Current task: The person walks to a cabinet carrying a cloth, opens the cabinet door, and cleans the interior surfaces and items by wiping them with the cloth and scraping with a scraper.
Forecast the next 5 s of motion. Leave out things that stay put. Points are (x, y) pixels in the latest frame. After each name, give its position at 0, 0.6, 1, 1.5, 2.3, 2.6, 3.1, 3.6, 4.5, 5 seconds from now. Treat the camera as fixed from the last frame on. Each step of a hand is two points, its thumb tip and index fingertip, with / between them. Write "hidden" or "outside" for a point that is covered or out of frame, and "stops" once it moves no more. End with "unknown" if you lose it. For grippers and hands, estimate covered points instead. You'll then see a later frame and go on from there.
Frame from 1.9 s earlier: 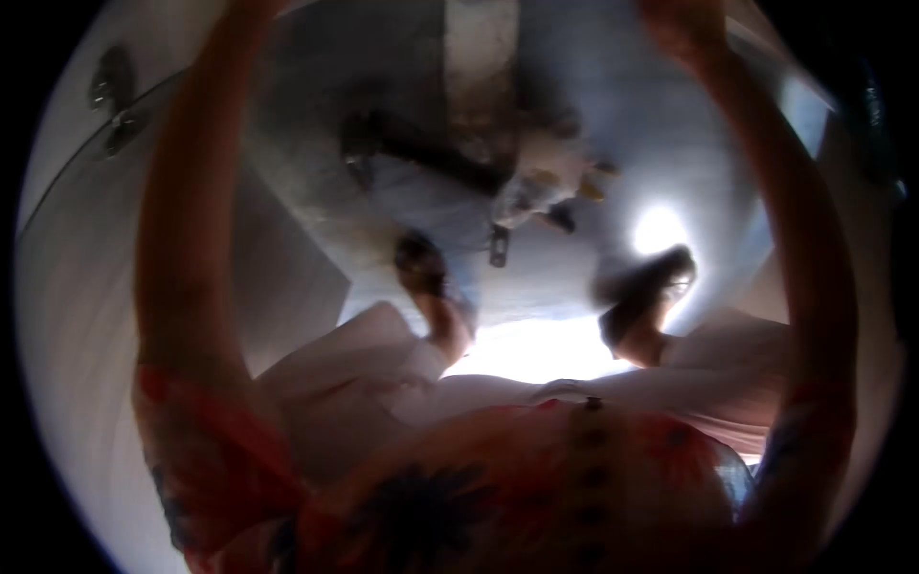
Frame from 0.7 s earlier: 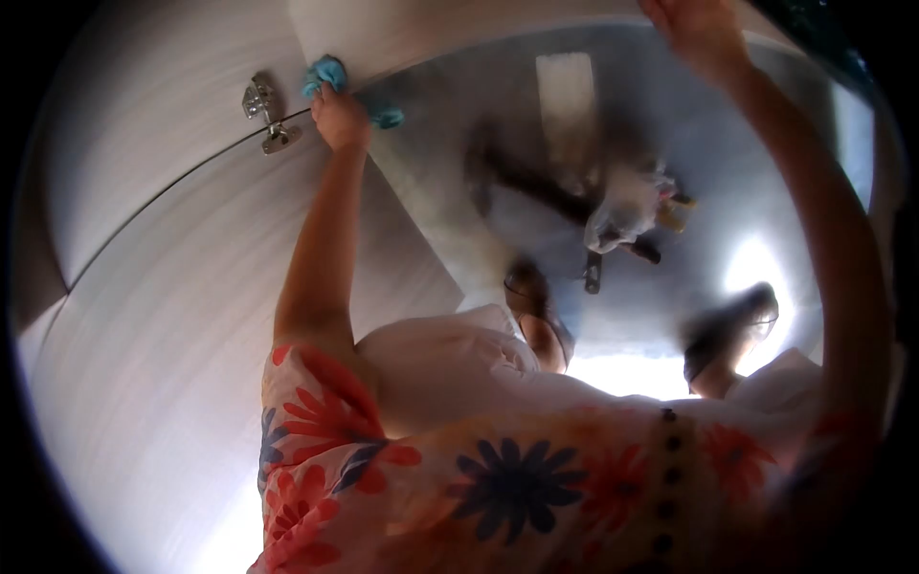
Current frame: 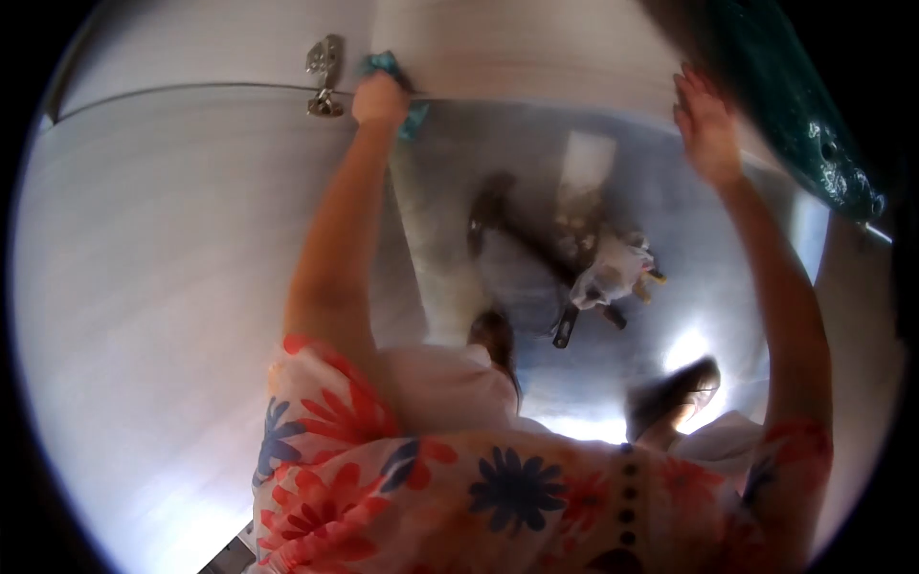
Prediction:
teal cleaning cloth: (388, 75) (392, 78) (383, 38) (556, 33) (569, 9) outside (594, 89) (592, 85) (562, 22) (519, 7)
left hand: (396, 94)/(385, 88) (406, 99)/(383, 89) (400, 55)/(377, 46) (612, 35)/(608, 8) (625, 18)/(627, 4) outside (642, 85)/(651, 79) (571, 17)/(593, 27) outside unknown
right hand: (682, 109)/(681, 79) (684, 107)/(681, 75) (682, 111)/(680, 78) (683, 111)/(684, 79) (681, 112)/(682, 81) (682, 113)/(684, 81) (703, 165)/(698, 144) (661, 118)/(658, 120) (640, 45)/(639, 16) unknown

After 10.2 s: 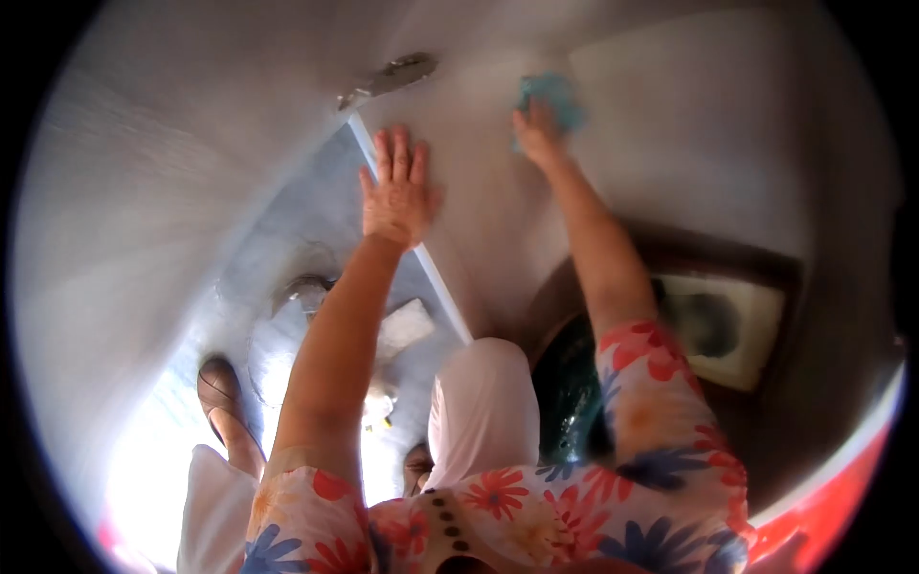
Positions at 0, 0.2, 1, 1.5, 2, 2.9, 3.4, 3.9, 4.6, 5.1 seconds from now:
teal cleaning cloth: (550, 103) (554, 80) (567, 71) (603, 192) (575, 82) (407, 139) (441, 201) (490, 249) (455, 231) (490, 248)
left hand: (438, 187)/(418, 142) (436, 189)/(419, 143) (437, 190)/(419, 143) (438, 188)/(419, 141) (440, 189)/(421, 142) (334, 293)/(314, 274) (387, 228)/(369, 206) (503, 204)/(485, 186) (472, 168)/(463, 166) (474, 216)/(467, 203)
right hand: (513, 112)/(532, 94) (526, 82)/(540, 67) (552, 77)/(563, 66) (596, 202)/(604, 195) (552, 89)/(556, 81) (416, 221)/(396, 191) (447, 265)/(425, 243) (519, 275)/(514, 245) (450, 262)/(462, 235) (644, 292)/(647, 271)

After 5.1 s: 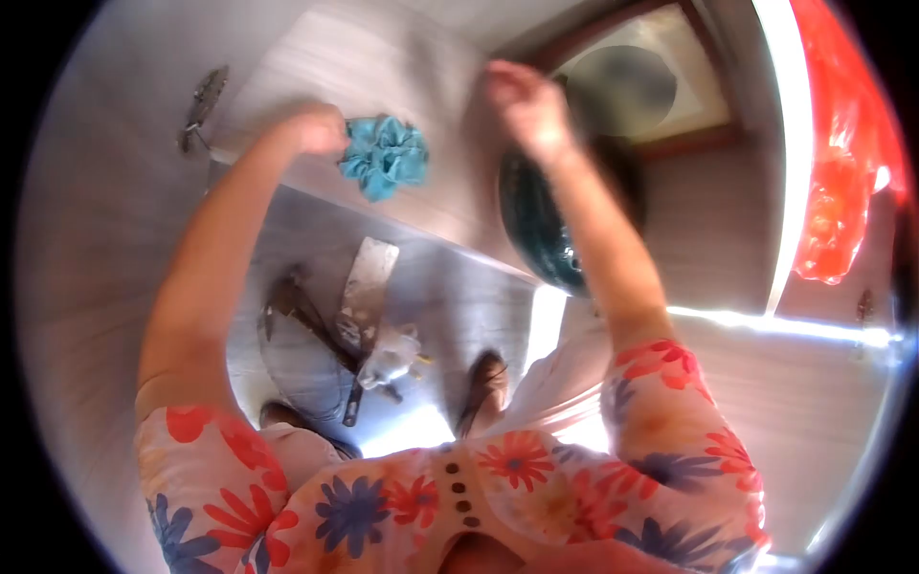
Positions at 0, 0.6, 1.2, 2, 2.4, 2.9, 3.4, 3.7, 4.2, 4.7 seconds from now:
large wood-framed portrait: (629, 83) (624, 82) (620, 82) (619, 86) (622, 83) (622, 75) (587, 47) (551, 18) outside outside
left hand: (342, 139)/(334, 136) (371, 170)/(359, 144) (365, 173)/(363, 140) (361, 171)/(364, 138) (363, 169)/(366, 140) (365, 169)/(360, 145) (363, 170)/(357, 150) (360, 163)/(359, 144) (344, 153)/(337, 119) unknown
right hand: (511, 79)/(502, 64) (689, 137)/(688, 136) (690, 137)/(688, 136) (683, 136)/(683, 136) (676, 128)/(676, 129) (680, 135)/(677, 133) (661, 104)/(663, 106) (633, 66)/(639, 68) (552, 13)/(555, 15) (513, 39)/(510, 36)

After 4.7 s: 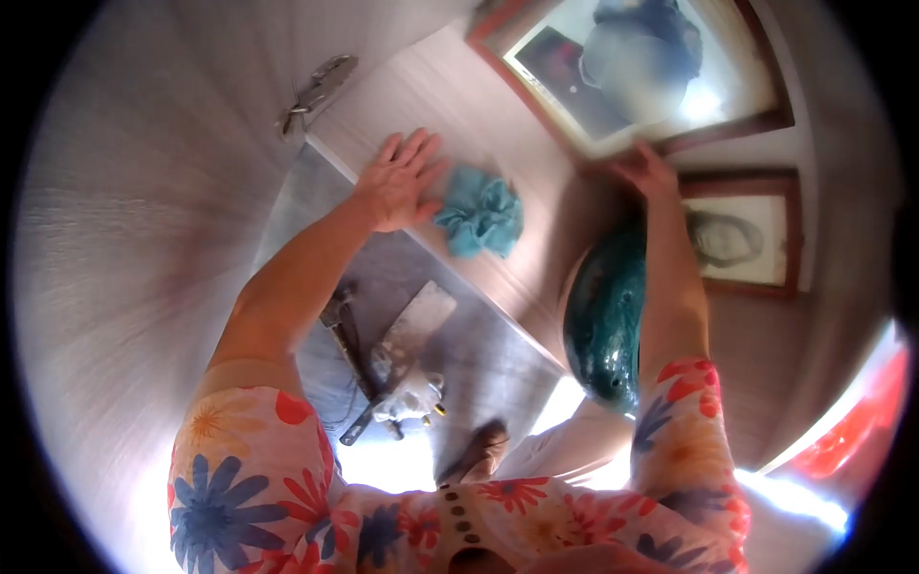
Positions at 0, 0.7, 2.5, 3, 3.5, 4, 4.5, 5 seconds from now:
large wood-framed portrait: (632, 65) (641, 47) hidden hidden hidden hidden (642, 52) (642, 52)
cleaver-like metal scraper: (406, 342) (406, 342) (406, 342) (408, 329) (409, 314) (411, 297) (473, 110) (453, 64)
right hand: (638, 140)/(635, 134) (645, 118)/(644, 121) unknown

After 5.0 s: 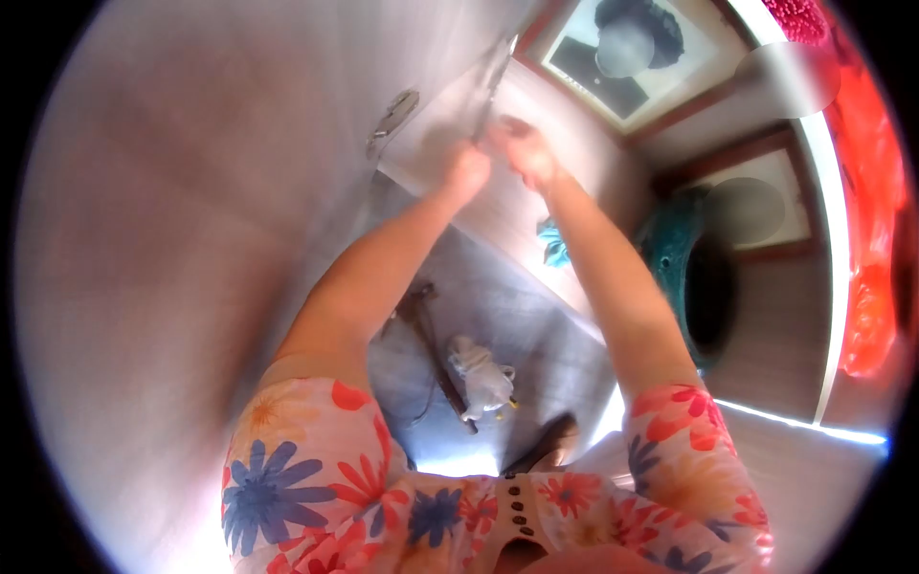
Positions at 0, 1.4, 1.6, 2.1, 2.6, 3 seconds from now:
cleaver-like metal scraper: (491, 89) (471, 65) (474, 64) (476, 61) (482, 65) (483, 75)
left hand: (478, 154)/(477, 150) (453, 99)/(449, 96) (453, 90)/(448, 87) (448, 82)/(448, 85) (466, 88)/(454, 101) (459, 108)/(449, 123)
right hand: (494, 139)/(502, 125) (536, 267)/(545, 231) (536, 268)/(544, 231) (536, 269)/(544, 232) (538, 269)/(544, 233) (547, 263)/(550, 231)

